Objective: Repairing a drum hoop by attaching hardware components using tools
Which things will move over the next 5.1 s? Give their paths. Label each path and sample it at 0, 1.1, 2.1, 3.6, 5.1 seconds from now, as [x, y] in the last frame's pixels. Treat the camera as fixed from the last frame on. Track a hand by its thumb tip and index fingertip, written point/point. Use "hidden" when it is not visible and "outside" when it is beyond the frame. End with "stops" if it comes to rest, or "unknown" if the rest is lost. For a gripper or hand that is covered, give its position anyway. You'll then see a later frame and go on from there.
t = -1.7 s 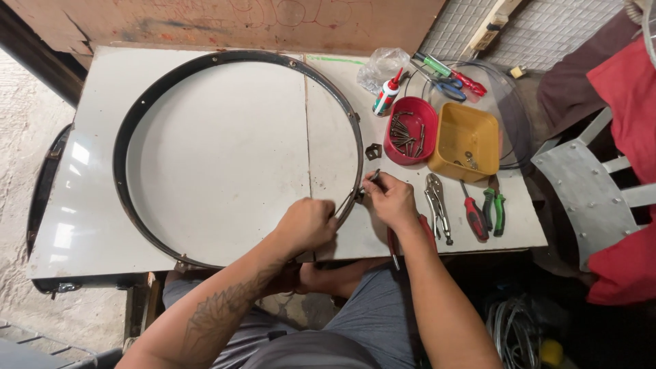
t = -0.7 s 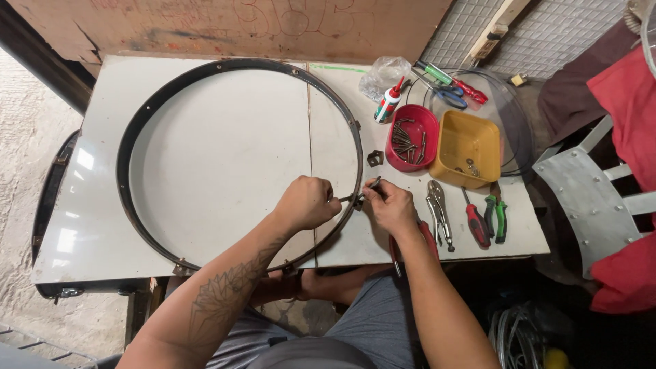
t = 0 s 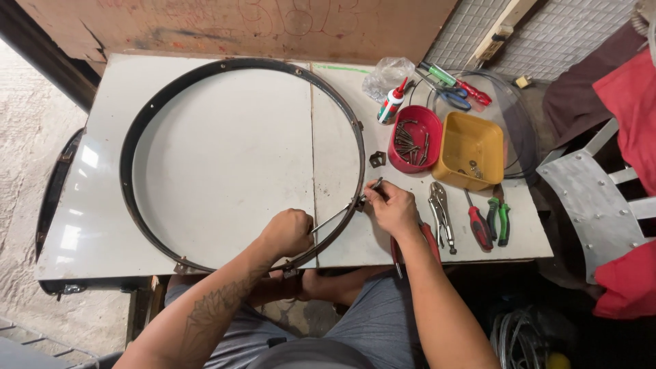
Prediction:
slim silver wrench: [324, 223] hidden [326, 209] hidden [329, 220]
left hand: [310, 235]/[302, 236] [360, 189]/[350, 194] [316, 215]/[309, 218] [364, 175]/[351, 183] [315, 230]/[311, 235]

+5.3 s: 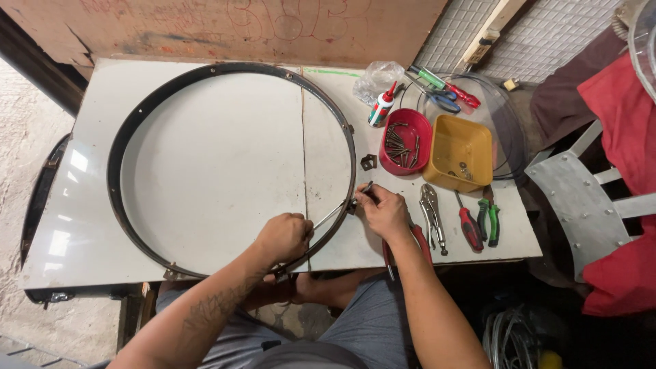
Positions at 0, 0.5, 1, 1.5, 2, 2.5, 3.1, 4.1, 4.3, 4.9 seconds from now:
slim silver wrench: [321, 221] [325, 209] [318, 217] [313, 223] [333, 196] hidden hidden [319, 223] [317, 223] [333, 198]
left hand: [306, 238]/[305, 241] [314, 215]/[307, 218] [341, 204]/[331, 209] [297, 234]/[290, 239] [323, 192]/[317, 198] [347, 185]/[341, 189] [366, 163]/[357, 169] [304, 240]/[303, 237] [303, 238]/[298, 237] [325, 195]/[314, 201]

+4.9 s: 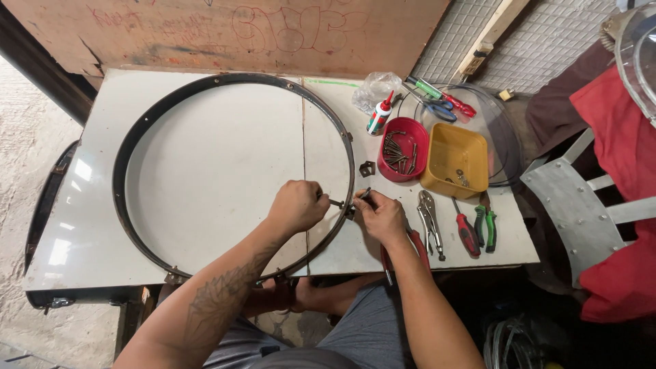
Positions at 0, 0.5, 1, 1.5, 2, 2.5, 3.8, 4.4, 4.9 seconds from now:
slim silver wrench: [332, 202] hidden hidden hidden hidden [321, 221] [324, 211] [330, 219] [330, 209]
left hand: [324, 199]/[314, 205] [360, 176]/[346, 181] [368, 166]/[358, 170] [359, 164]/[348, 172] [339, 193]/[326, 203] [316, 230]/[305, 237] [316, 212]/[307, 216] [323, 235]/[314, 237] [324, 205]/[312, 212]

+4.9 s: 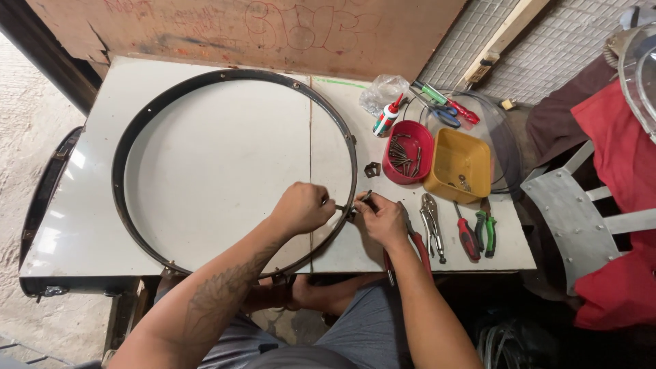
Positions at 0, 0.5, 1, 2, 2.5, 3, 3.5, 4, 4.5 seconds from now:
slim silver wrench: [337, 207] hidden hidden [326, 220] [321, 227] [314, 219] [333, 207] [337, 210] [341, 213]
left hand: [332, 203]/[318, 210] [362, 167]/[350, 172] [364, 164]/[353, 170] [314, 230]/[307, 234] [306, 242]/[302, 243] [301, 232]/[295, 234] [327, 206]/[317, 209] [354, 199]/[338, 206] [340, 215]/[326, 220]

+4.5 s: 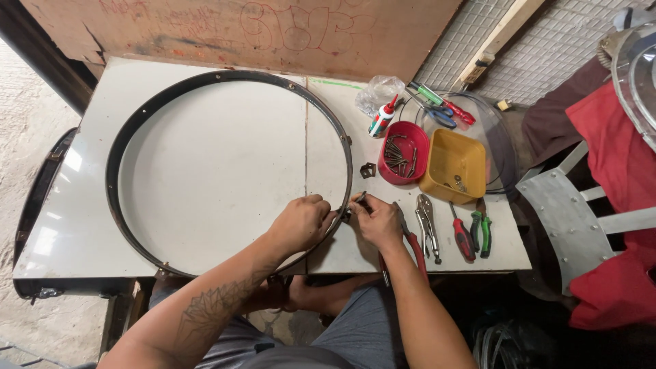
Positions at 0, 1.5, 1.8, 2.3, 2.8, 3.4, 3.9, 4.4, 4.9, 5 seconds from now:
slim silver wrench: [335, 213] [301, 208] [321, 205] hidden hidden [317, 238] [309, 243] [200, 229] [253, 220] [264, 215]
dark metal wrench: [361, 199] [359, 205] [360, 206] [360, 206] [358, 205] [360, 202] [364, 212] [369, 211] [361, 199] [361, 198]
left hand: [334, 215]/[320, 220] [295, 218]/[283, 226] [317, 203]/[305, 212] [348, 185]/[330, 195] [334, 207]/[319, 216] [309, 253]/[295, 259] [293, 263]/[284, 271] [186, 237]/[176, 242] [250, 218]/[245, 219] [260, 214]/[257, 215]
right hand: [351, 206]/[353, 202] [348, 209]/[350, 206] [351, 210]/[352, 206] [354, 209]/[352, 206] [349, 209]/[348, 207] [352, 203]/[352, 201] [361, 213]/[361, 209] [368, 212]/[367, 207] [357, 201]/[358, 197] [357, 200]/[358, 196]

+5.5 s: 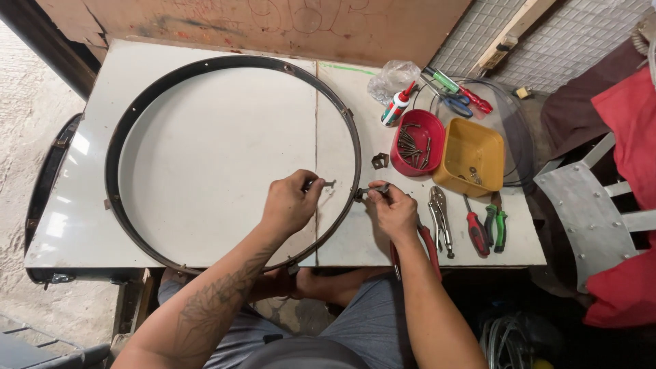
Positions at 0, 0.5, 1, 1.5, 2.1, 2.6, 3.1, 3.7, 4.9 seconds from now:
slim silver wrench: [321, 184] [343, 183] hidden hidden [325, 224] stops
dark metal wrench: [377, 189] [393, 184] [370, 196] [361, 205] [361, 205] [372, 207] [369, 219] [354, 234] [352, 236]
left hand: [321, 183]/[317, 182] [347, 181]/[342, 181] [365, 166]/[355, 168] [357, 195]/[348, 198] [309, 238]/[309, 235] stops
right hand: [372, 191]/[373, 185] [384, 187]/[381, 184] [355, 200]/[357, 192] [349, 213]/[352, 205] [349, 210]/[354, 204] [374, 200]/[371, 199] [362, 221]/[365, 217] [345, 237]/[350, 231] [348, 233]/[350, 213]

